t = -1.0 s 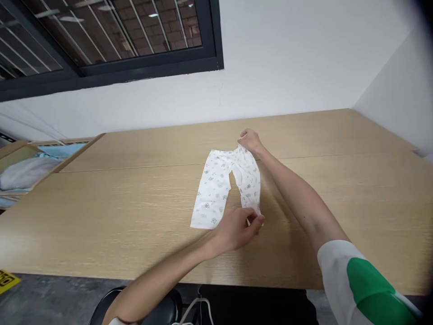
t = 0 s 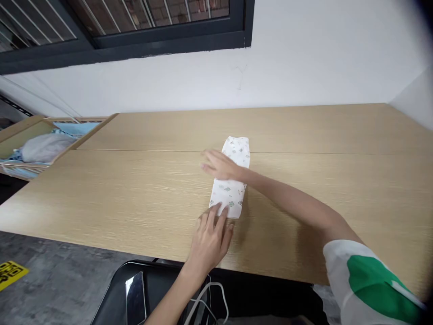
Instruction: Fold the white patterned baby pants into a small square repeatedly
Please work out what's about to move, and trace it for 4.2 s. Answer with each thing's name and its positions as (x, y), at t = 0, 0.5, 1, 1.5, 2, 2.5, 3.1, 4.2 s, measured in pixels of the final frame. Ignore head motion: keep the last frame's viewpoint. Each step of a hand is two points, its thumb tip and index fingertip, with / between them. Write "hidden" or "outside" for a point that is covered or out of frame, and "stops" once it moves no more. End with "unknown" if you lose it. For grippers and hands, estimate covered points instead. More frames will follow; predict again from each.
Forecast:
white patterned baby pants: (229, 182) (229, 182) (229, 182) (229, 182) (231, 179) (253, 221) (252, 201) (244, 182)
left hand: (228, 225)/(228, 208) (232, 233)/(231, 215) (232, 235)/(232, 214) (233, 235)/(232, 214) (234, 235)/(234, 217) (243, 286)/(259, 285) (252, 236)/(251, 219) (255, 233)/(250, 213)
right hand: (201, 165)/(199, 156) (213, 210)/(197, 199) (222, 157)/(217, 148) (226, 148)/(222, 138) (231, 199)/(226, 197) (270, 280)/(262, 278) (251, 176)/(245, 175) (231, 209)/(218, 197)

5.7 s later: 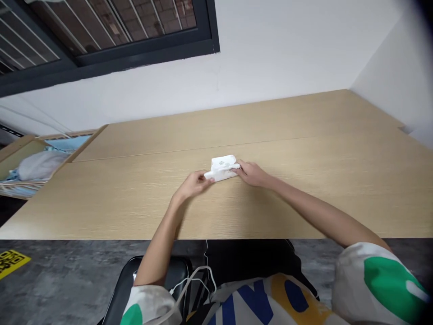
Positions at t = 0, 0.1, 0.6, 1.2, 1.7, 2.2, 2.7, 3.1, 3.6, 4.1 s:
white patterned baby pants: (223, 168) (222, 167) (224, 163) (225, 161) (223, 163) (226, 163) (226, 162) (226, 159) (230, 166) (228, 161)
left hand: (215, 180)/(213, 179) (213, 172)/(209, 174) (215, 167)/(211, 160) (225, 168)/(224, 156) (224, 168)/(215, 156) (223, 169)/(221, 159) (224, 172)/(220, 158) (219, 161)/(219, 160) (225, 172)/(219, 163) (240, 185)/(238, 181)
right hand: (234, 169)/(234, 169) (232, 163)/(234, 163) (235, 158)/(237, 148) (226, 166)/(222, 155) (228, 167)/(226, 153) (226, 173)/(228, 155) (235, 167)/(229, 153) (233, 151)/(235, 141) (239, 146)/(242, 141) (224, 173)/(217, 170)

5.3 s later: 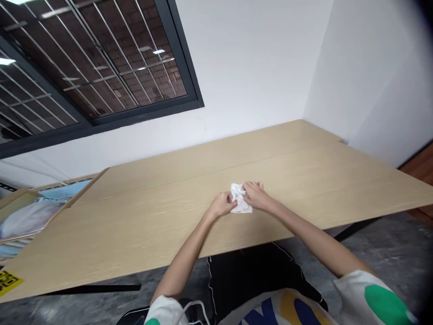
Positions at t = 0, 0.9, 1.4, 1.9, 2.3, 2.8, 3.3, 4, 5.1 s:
white patterned baby pants: (239, 199) outside (373, 258) (311, 248) (249, 206) (232, 197) (226, 186) (227, 186) (213, 200)
left hand: (237, 202)/(232, 203) outside (379, 264)/(380, 247) (255, 214)/(259, 202) (203, 188)/(215, 187) (199, 182)/(206, 179) (208, 175)/(207, 172) (271, 217)/(260, 215) (202, 232)/(205, 239)
right hand: (246, 195)/(243, 192) (417, 252)/(426, 248) (376, 264)/(363, 225) (367, 224)/(378, 212) (286, 186)/(272, 188) (240, 171)/(235, 173) (235, 164)/(230, 164) (233, 162)/(234, 163) (204, 168)/(204, 164)

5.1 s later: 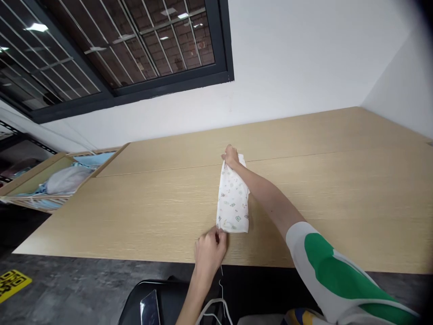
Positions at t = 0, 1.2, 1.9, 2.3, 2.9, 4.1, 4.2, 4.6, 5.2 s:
white patterned baby pants: (233, 195) (233, 196) (233, 196) (240, 206) (247, 210) (248, 200) stops
left hand: (219, 231)/(221, 239) (236, 245)/(235, 227) (237, 246)/(235, 228) (241, 264)/(247, 250) (228, 253)/(229, 256) (261, 238)/(252, 226) (261, 237)/(253, 223) (261, 238)/(253, 217) (237, 220)/(240, 219)
right hand: (224, 156)/(224, 151) (224, 188)/(217, 180) (232, 164)/(223, 156) (253, 256)/(249, 246) (260, 225)/(255, 225) (234, 227)/(220, 218) (235, 220)/(222, 211) (234, 192)/(225, 183) (255, 220)/(247, 204)

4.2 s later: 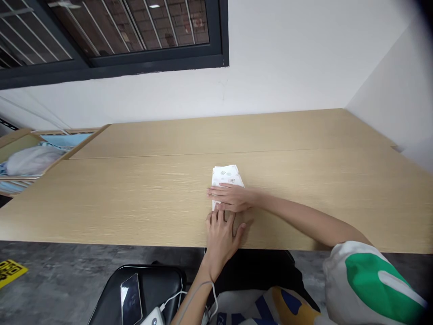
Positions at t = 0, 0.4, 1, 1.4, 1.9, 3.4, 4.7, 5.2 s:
white patterned baby pants: (227, 181) (227, 181) (230, 187) (232, 179) (228, 172) (225, 172) (238, 165) (233, 173)
left hand: (241, 224)/(235, 211) (241, 224)/(236, 205) (220, 208)/(223, 207) (221, 201)/(219, 194) (214, 171)/(213, 169) (228, 184)/(222, 170) (238, 196)/(238, 190) (238, 197)/(241, 187)
right hand: (218, 208)/(206, 199) (220, 182)/(211, 173) (237, 209)/(231, 193) (237, 188)/(235, 187) (234, 166)/(237, 162) (230, 187)/(226, 170) (226, 178)/(215, 169) (231, 173)/(225, 163)

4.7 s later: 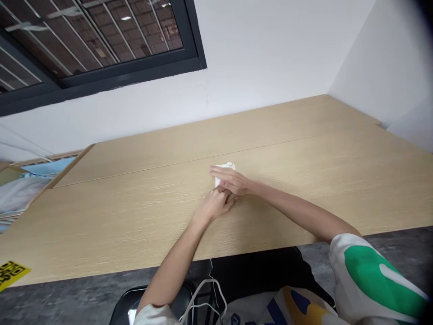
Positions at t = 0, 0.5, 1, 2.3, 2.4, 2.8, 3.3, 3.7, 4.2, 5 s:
white patterned baby pants: (224, 172) (225, 178) (226, 177) outside outside outside outside outside outside (257, 225)
left hand: (235, 199)/(235, 192) (236, 199)/(237, 188) (217, 180)/(213, 182) unknown
right hand: (220, 183)/(208, 174) (225, 176)/(218, 166) (229, 170)/(226, 159) unknown

